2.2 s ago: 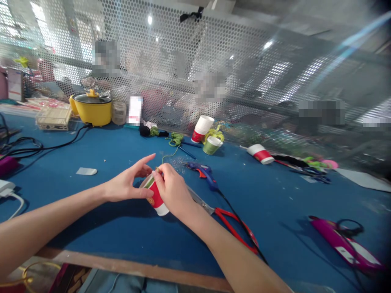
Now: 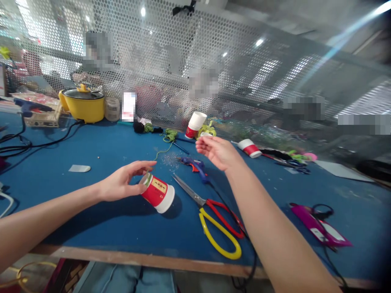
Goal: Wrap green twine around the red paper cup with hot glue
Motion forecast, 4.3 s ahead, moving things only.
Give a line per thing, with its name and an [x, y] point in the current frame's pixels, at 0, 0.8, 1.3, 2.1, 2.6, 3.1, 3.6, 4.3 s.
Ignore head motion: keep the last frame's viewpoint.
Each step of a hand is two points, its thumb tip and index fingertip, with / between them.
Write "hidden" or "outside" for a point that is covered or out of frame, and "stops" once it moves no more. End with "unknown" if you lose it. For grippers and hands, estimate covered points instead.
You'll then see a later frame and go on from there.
red paper cup: [157, 193] [156, 183] stops
blue hot glue gun: [195, 166] [195, 164] [183, 183] [182, 183] [184, 181] [186, 176] [184, 183] [185, 183]
left hand: [148, 186]/[156, 163] [146, 180]/[153, 153] [147, 177]/[151, 150] [147, 178]/[152, 151] stops
right hand: [201, 139]/[198, 144] [189, 175]/[189, 179] [177, 191]/[172, 187] [177, 191]/[174, 188] [178, 188]/[173, 184] [179, 186]/[174, 181] [178, 192]/[172, 186] [178, 191]/[174, 190]

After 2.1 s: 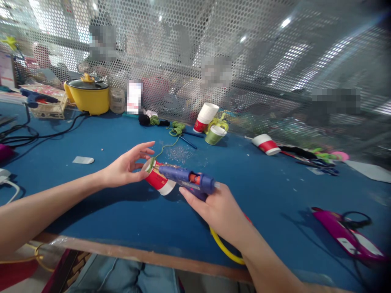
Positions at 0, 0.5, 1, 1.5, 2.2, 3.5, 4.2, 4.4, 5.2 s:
green twine: [162, 148] [162, 148] [162, 148] [162, 148] [162, 148] [162, 148] [155, 159] [157, 159] [160, 154]
blue hot glue gun: [188, 180] [190, 178] [192, 173] [191, 180] [191, 180] [208, 151] [206, 157] stops
right hand: [182, 188]/[179, 185] [184, 185]/[178, 180] [185, 183]/[179, 178] [183, 189]/[176, 183] [183, 189]/[179, 187] [205, 155]/[211, 163] [161, 159]/[150, 156] [158, 161]/[152, 162] [159, 165]/[157, 166]

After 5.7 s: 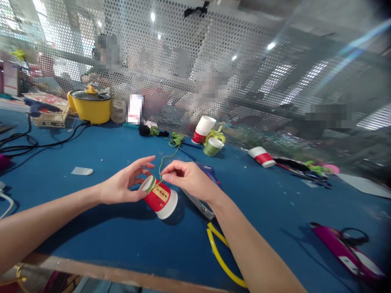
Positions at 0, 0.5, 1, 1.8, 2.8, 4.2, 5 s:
green twine: [161, 167] [161, 165] [163, 160] [164, 161] [162, 162] [162, 163] [153, 169]
left hand: [149, 192]/[156, 159] [148, 193]/[156, 159] [148, 195]/[158, 160] [158, 194]/[155, 165] [154, 202]/[160, 164] [149, 193]/[158, 166] [152, 199]/[160, 178]
right hand: [163, 175]/[163, 176] [160, 168]/[163, 173] [156, 170]/[161, 177] [156, 174]/[158, 180] [157, 177]/[159, 183] [153, 180]/[159, 187] [146, 141]/[149, 155]

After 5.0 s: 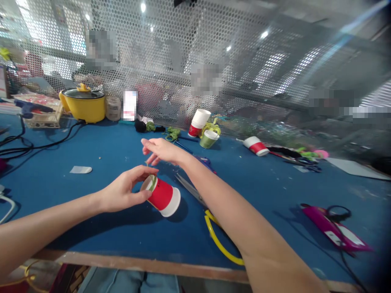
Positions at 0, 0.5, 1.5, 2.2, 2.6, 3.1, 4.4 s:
red paper cup: [161, 195] [160, 190] [158, 185] stops
green twine: [152, 164] [162, 156] stops
blue hot glue gun: [205, 163] [203, 164] [191, 180] [186, 186] [185, 188] [188, 181] [187, 190]
left hand: [152, 192]/[159, 172] [151, 188]/[156, 165] [149, 183]/[153, 160] [149, 183]/[153, 159] [149, 183]/[152, 159] [148, 187]/[154, 160] [147, 188]/[154, 159]
right hand: [143, 137]/[147, 151] [208, 170]/[207, 170] [183, 189]/[185, 196] [181, 194]/[185, 196] [181, 194]/[185, 197] [184, 188]/[181, 189] [182, 195]/[183, 197]

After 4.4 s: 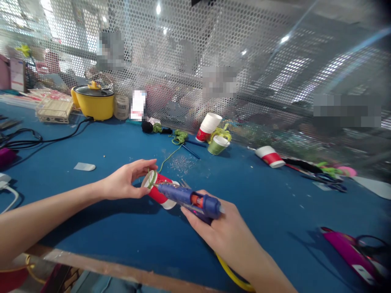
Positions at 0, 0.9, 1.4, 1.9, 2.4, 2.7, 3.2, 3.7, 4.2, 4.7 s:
green twine: [167, 160] [167, 160] [167, 160] [167, 160] [152, 174] [160, 168] [160, 163] [172, 156] stops
blue hot glue gun: [192, 200] [195, 186] [208, 162] [207, 166] [205, 173] stops
left hand: [149, 191]/[158, 161] [148, 195]/[160, 163] [147, 189]/[157, 159] [148, 190]/[158, 158] [149, 190]/[159, 153] [148, 190]/[156, 150] [150, 192]/[159, 154] [148, 195]/[161, 159] [155, 191]/[157, 164] [151, 196]/[161, 166]
right hand: [185, 204]/[186, 206] [186, 193]/[184, 196] [206, 161]/[211, 172] [171, 163]/[172, 167] [147, 168]/[150, 172] [159, 161]/[163, 163] [158, 161]/[160, 166] [157, 166]/[161, 173] [158, 167]/[158, 171] [156, 170]/[158, 176]

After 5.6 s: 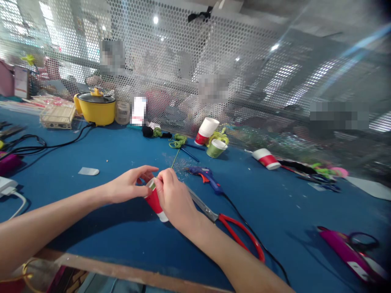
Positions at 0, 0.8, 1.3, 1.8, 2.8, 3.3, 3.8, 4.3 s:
red paper cup: [155, 200] [167, 209] [167, 206] [166, 198] [164, 194] stops
green twine: [174, 162] [144, 172] [148, 177] [146, 175] [145, 170] stops
blue hot glue gun: [205, 175] [205, 175] [205, 175] [207, 170] [197, 197] [195, 199] [195, 193] [195, 190]
left hand: [151, 191]/[161, 172] [156, 203]/[167, 175] [156, 199]/[157, 156] [154, 194]/[156, 153] [155, 191]/[155, 150] stops
right hand: [157, 177]/[157, 183] [136, 155]/[141, 159] [209, 166]/[210, 168] [209, 179]/[210, 173] [187, 207]/[188, 206] [188, 206]/[187, 209] [188, 202]/[188, 203] [188, 198]/[187, 200]

